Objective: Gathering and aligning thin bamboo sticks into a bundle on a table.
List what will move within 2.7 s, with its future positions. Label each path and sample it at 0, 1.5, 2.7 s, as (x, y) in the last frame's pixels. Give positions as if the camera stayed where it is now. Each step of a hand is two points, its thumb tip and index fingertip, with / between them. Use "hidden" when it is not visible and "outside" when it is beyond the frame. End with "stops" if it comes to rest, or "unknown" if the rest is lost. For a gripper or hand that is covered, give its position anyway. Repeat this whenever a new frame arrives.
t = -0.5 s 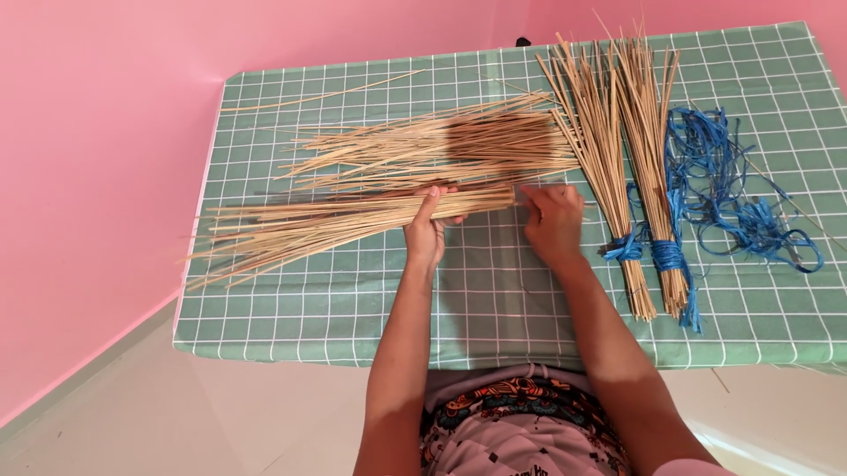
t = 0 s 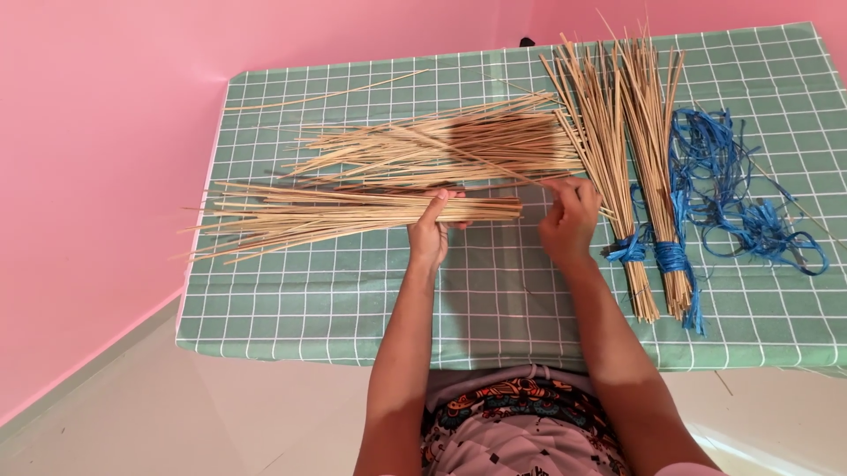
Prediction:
right hand: (559, 200)/(543, 183) (562, 192)/(602, 157) (529, 204)/(525, 179)

